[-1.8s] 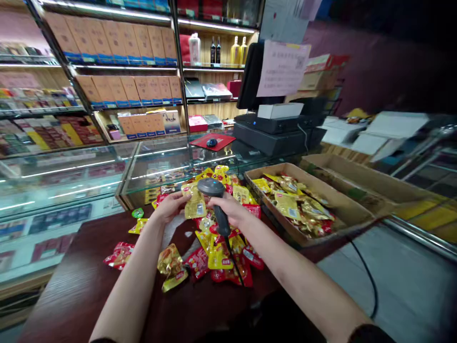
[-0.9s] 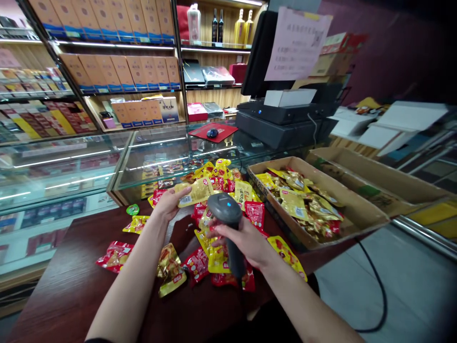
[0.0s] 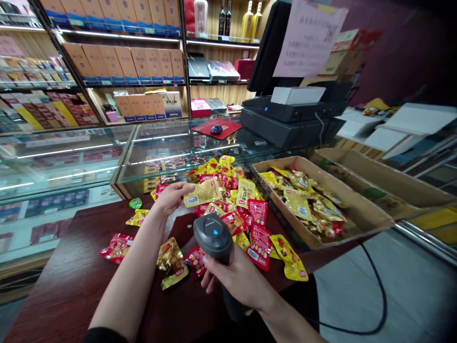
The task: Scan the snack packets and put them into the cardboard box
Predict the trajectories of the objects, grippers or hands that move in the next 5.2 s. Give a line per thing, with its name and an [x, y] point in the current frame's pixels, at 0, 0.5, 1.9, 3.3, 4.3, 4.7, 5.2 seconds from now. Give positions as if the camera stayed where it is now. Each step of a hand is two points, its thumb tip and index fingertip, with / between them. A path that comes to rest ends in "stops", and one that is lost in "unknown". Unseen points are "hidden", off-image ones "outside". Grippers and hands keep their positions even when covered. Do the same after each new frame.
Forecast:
dark gray barcode scanner: [218, 252] [219, 252] [358, 179] [233, 181] [233, 202] [237, 201] [227, 228]
pale yellow snack packet: [203, 193] [202, 194] [310, 172] hidden hidden hidden hidden
red snack packet: hidden hidden hidden [211, 184] [209, 202] [213, 202] [203, 188]
left hand: [196, 188]/[195, 187] [196, 188]/[191, 187] [300, 166]/[294, 165] [203, 180]/[201, 176] [210, 190]/[207, 185] [218, 200]/[216, 191] [209, 193]/[204, 184]
right hand: [202, 256]/[204, 260] [202, 256]/[205, 260] [343, 177]/[342, 172] [225, 182]/[227, 181] [225, 206]/[221, 199] [230, 206]/[226, 199] [211, 230]/[211, 224]

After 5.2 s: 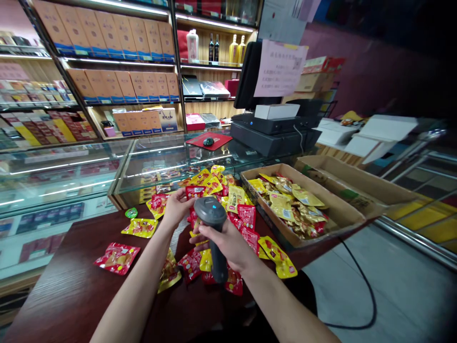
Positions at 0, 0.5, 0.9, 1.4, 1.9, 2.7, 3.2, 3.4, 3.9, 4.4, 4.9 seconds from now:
dark gray barcode scanner: [214, 227] [212, 230] [211, 232] [213, 231] [228, 211] [319, 173] [290, 186] [256, 191] [221, 210] [214, 216] [219, 208]
red snack packet: [196, 195] [194, 194] [194, 193] [194, 193] [198, 194] [274, 177] [277, 185] stops
pale yellow snack packet: hidden hidden hidden hidden [204, 221] [204, 221] [204, 221] [204, 221] [204, 221] [201, 218] [196, 207]
left hand: [200, 199]/[195, 191] [197, 196]/[193, 188] [197, 197]/[193, 188] [199, 198]/[197, 188] [200, 197]/[197, 189] [283, 169]/[276, 165] [241, 179]/[237, 175] [212, 183]/[209, 179] [199, 216]/[197, 215] [200, 215]/[197, 213] [188, 197]/[189, 198]
right hand: [199, 229]/[200, 225] [195, 230]/[197, 237] [194, 231]/[198, 240] [197, 232]/[199, 239] [216, 213]/[215, 207] [307, 173]/[304, 167] [280, 187]/[276, 180] [248, 192]/[245, 187] [212, 212]/[210, 207] [206, 217]/[204, 213] [210, 209]/[209, 205]

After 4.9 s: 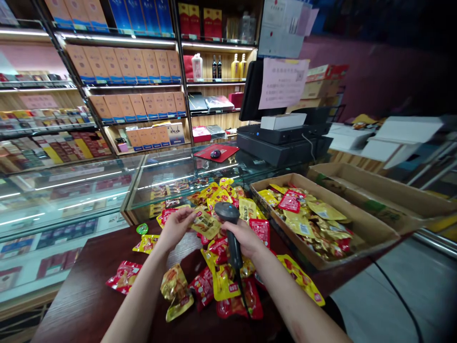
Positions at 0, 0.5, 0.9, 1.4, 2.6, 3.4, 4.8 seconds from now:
dark gray barcode scanner: [230, 225] [235, 223] [232, 223] [229, 226] [223, 283] [222, 284] [367, 205]
pale yellow snack packet: [206, 224] [209, 220] [207, 213] [203, 218] [202, 226] [210, 225] [300, 201]
left hand: [198, 215]/[199, 214] [200, 215]/[197, 209] [194, 207]/[201, 209] [200, 217]/[201, 211] [204, 226]/[203, 219] [207, 224]/[207, 218] [316, 194]/[306, 191]
right hand: [221, 227]/[220, 222] [228, 220]/[229, 217] [223, 225]/[223, 222] [221, 228]/[218, 219] [211, 293]/[212, 297] [208, 292]/[214, 298] [349, 202]/[347, 195]

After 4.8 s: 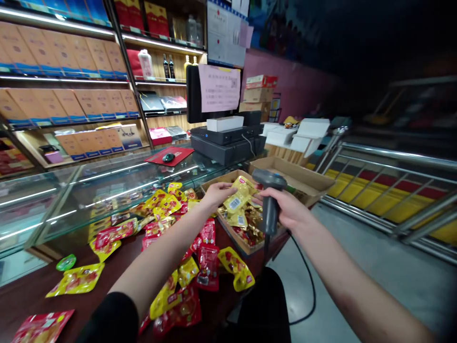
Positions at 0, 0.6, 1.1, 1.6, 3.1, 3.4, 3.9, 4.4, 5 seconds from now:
dark gray barcode scanner: [270, 193] [235, 206] [181, 233] [172, 242] [151, 253] [131, 275] [133, 274] [137, 272] [136, 271]
pale yellow snack packet: [239, 194] [264, 206] stops
red snack packet: hidden hidden [150, 232] [149, 242] [142, 233] [140, 228] [142, 228] stops
left hand: [241, 188]/[237, 187] [191, 198]/[191, 193] [141, 242]/[142, 231] [148, 246]/[147, 231] [133, 238]/[133, 230] [130, 236]/[129, 229] [131, 238]/[131, 228] [130, 237]/[130, 230] [133, 240]/[135, 228]
right hand: [259, 193]/[258, 187] [227, 207]/[226, 203] [171, 238]/[172, 232] [162, 246]/[164, 239] [136, 261]/[138, 251] [106, 283]/[119, 278] [109, 283]/[123, 280] [115, 280]/[125, 279] [115, 281]/[123, 277]

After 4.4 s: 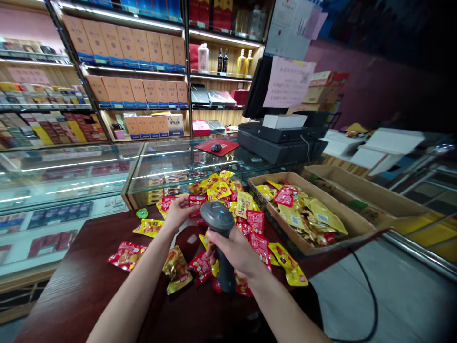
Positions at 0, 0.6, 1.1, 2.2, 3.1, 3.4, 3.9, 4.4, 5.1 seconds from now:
dark gray barcode scanner: [220, 232] [222, 231] [238, 219] [335, 189] [246, 221] [248, 217] [227, 239] [218, 245] [220, 243]
red snack packet: [198, 204] [198, 204] [210, 212] [284, 197] stops
red snack packet: hidden hidden hidden hidden [223, 230] [207, 209] [195, 200] [199, 199] [199, 199]
left hand: [200, 206]/[196, 201] [201, 209]/[200, 200] [216, 212]/[214, 206] [286, 185]/[276, 180] [226, 245]/[224, 229] [214, 219]/[212, 216] [202, 206]/[199, 205] [203, 202]/[200, 204] [200, 201]/[199, 203]
right hand: [206, 233]/[209, 236] [208, 233]/[209, 233] [229, 220]/[226, 211] [323, 191]/[316, 184] [237, 224]/[235, 220] [238, 218]/[236, 212] [213, 241]/[215, 237] [205, 248]/[207, 247] [207, 248]/[210, 250]

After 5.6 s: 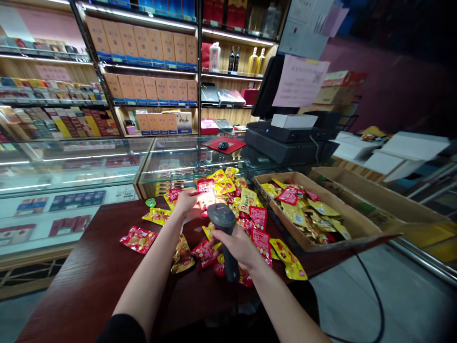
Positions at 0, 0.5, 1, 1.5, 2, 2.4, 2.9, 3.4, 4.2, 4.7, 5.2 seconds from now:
dark gray barcode scanner: [224, 230] [249, 203] [332, 181] [314, 185] [243, 193] [236, 196] [232, 199] [227, 196] [231, 201] [235, 222] [236, 246]
red snack packet: [206, 192] [220, 200] [287, 175] [283, 196] stops
gold foil snack packet: hidden hidden hidden hidden [223, 205] [223, 205] [219, 209] [214, 209] [215, 208] [208, 200] [210, 198]
left hand: [208, 194]/[206, 194] [226, 199]/[221, 203] [296, 176]/[292, 177] [271, 175]/[268, 173] [211, 190]/[209, 189] [213, 200]/[212, 198] [218, 200]/[217, 198] [221, 203]/[217, 197] [215, 198]/[208, 198] [213, 195]/[205, 192] [210, 193]/[209, 191]
right hand: [211, 232]/[212, 232] [241, 204]/[241, 200] [318, 182]/[318, 179] [304, 184]/[301, 181] [235, 194]/[236, 193] [228, 197]/[229, 195] [224, 199]/[225, 198] [218, 197]/[219, 195] [224, 202]/[219, 200] [222, 225]/[223, 221] [221, 248]/[224, 251]

